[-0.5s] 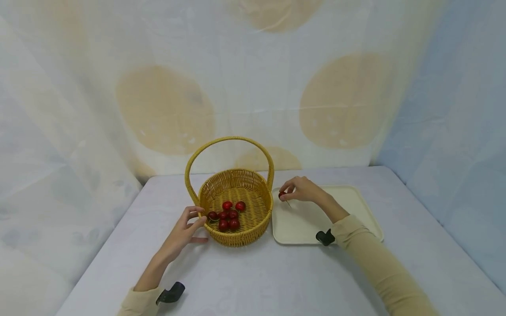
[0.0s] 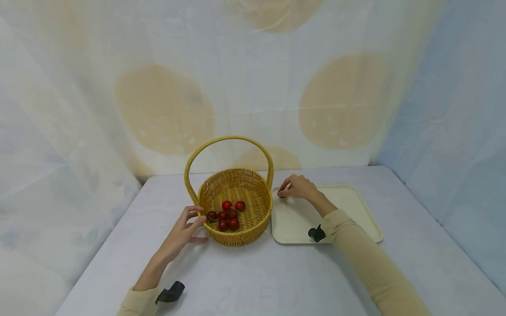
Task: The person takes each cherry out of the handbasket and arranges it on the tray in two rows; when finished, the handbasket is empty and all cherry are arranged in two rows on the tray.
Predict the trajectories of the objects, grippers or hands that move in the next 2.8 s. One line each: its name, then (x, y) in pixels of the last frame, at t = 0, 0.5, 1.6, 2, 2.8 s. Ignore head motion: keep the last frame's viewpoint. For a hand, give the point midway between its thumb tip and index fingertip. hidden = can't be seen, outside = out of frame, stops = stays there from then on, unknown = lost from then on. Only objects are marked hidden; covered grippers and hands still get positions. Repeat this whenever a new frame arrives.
right hand: (280, 193) (280, 192) (283, 190) (275, 196) (244, 202)

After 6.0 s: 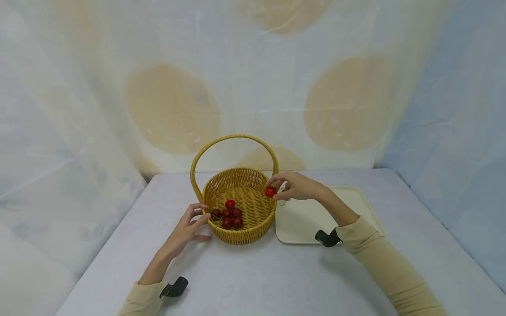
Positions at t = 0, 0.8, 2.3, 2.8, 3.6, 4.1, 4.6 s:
red cherry: (270, 191) (298, 194) (294, 194) (295, 195) (295, 195) hidden hidden
right hand: (271, 194) (300, 195) (294, 194) (294, 189) (283, 188) (275, 193) (255, 199)

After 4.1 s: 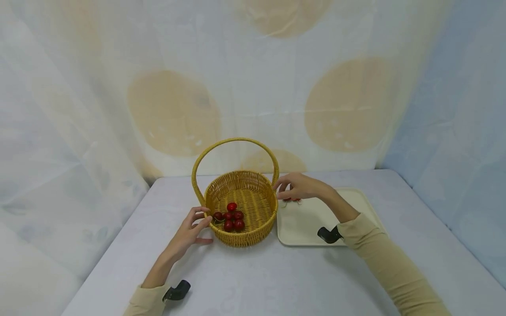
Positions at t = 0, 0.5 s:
right hand: (276, 195) (256, 201)

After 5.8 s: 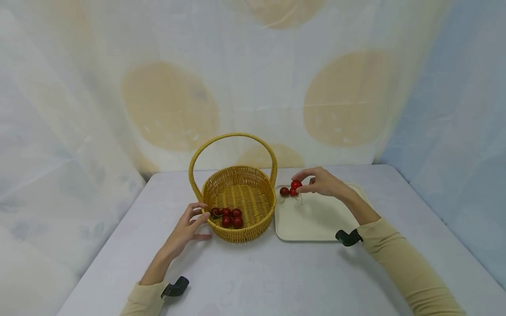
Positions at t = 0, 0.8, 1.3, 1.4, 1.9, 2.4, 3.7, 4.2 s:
bright red cherry: (296, 184) (305, 188) (303, 191) stops
right hand: (296, 186) (305, 187) (303, 191) (303, 191) (304, 187) (304, 185) (269, 193) (249, 202)

